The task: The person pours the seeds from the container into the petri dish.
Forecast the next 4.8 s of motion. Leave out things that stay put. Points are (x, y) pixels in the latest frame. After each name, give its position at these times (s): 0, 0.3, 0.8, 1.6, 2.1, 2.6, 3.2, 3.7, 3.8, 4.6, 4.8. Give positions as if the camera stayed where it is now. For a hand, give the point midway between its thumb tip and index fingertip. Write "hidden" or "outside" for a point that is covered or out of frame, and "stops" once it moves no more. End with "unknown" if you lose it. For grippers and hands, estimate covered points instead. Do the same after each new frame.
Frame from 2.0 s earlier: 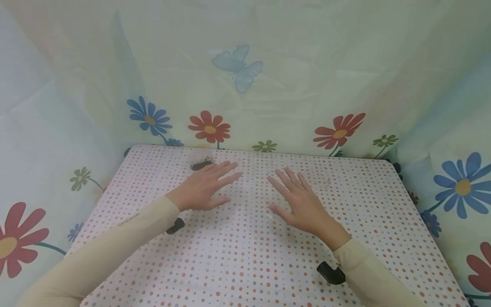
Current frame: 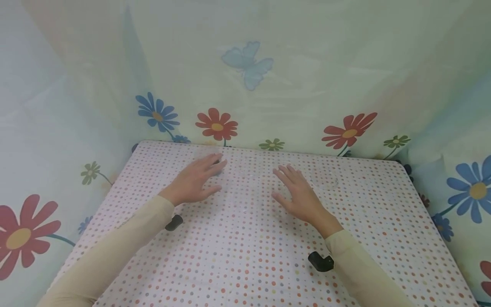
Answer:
left hand: (234, 176) (231, 174) (229, 173) (226, 168) (225, 166) (222, 163) (221, 161) (221, 159) stops

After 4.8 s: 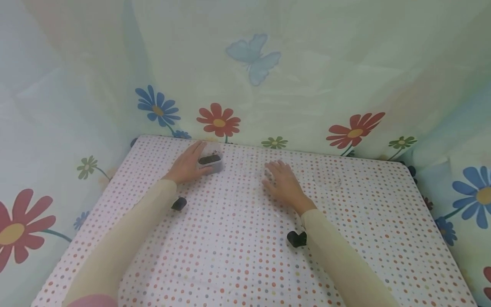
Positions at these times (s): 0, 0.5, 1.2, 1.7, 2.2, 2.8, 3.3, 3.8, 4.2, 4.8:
small clear plastic seed container: (211, 158) (210, 158) (213, 157) (217, 156) (223, 153) (227, 153) (228, 153) (230, 153) stops
left hand: (219, 155) (217, 155) (220, 155) (226, 152) (231, 151) (236, 150) (238, 151) (239, 150) stops

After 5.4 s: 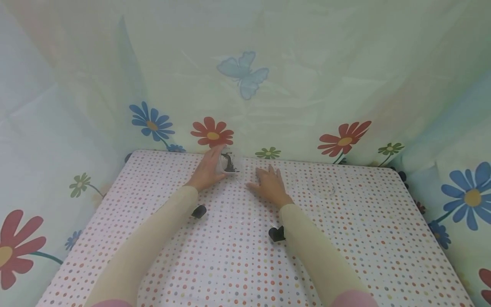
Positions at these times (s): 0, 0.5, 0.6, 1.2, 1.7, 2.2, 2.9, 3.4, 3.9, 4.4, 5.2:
small clear plastic seed container: (228, 162) (229, 161) (229, 160) (232, 161) (232, 162) (233, 162) (235, 163) (235, 163) (236, 163) stops
left hand: (237, 160) (237, 158) (238, 158) (242, 159) (243, 159) (246, 160) (249, 160) (250, 159) (252, 159) stops

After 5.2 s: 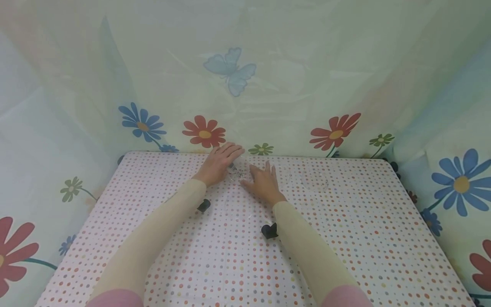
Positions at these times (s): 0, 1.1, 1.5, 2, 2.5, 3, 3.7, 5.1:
small clear plastic seed container: (232, 161) (232, 161) (234, 160) (236, 159) (240, 158) (246, 156) (256, 155) (260, 157)
left hand: (247, 156) (246, 156) (243, 155) (245, 153) (249, 153) (255, 153) (263, 154) (267, 155)

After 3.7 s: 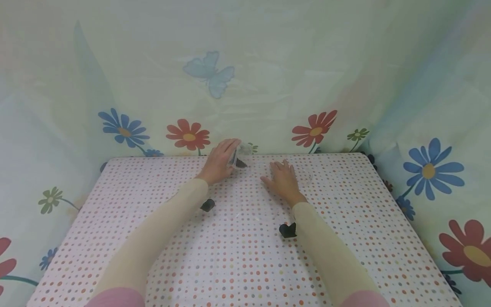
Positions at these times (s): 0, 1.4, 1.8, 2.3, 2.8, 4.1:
small clear plastic seed container: (241, 155) (245, 157) (245, 158) (245, 158) (247, 158) (250, 160)
left hand: (247, 154) (252, 154) (253, 154) (254, 155) (256, 156) (260, 157)

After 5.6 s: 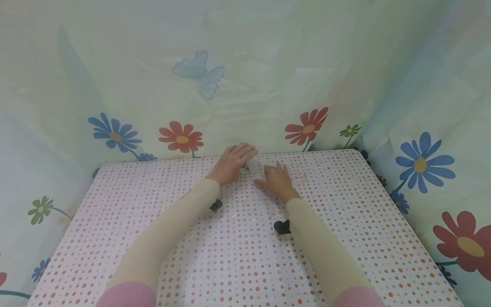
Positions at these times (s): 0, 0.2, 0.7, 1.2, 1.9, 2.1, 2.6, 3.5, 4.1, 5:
small clear plastic seed container: (246, 160) (247, 160) (247, 161) (250, 163) (249, 161) (249, 161) (252, 161) (255, 159) (261, 159) (262, 159)
left hand: (259, 157) (260, 157) (261, 159) (263, 161) (257, 156) (256, 156) (259, 156) (265, 156) (269, 156) (272, 156)

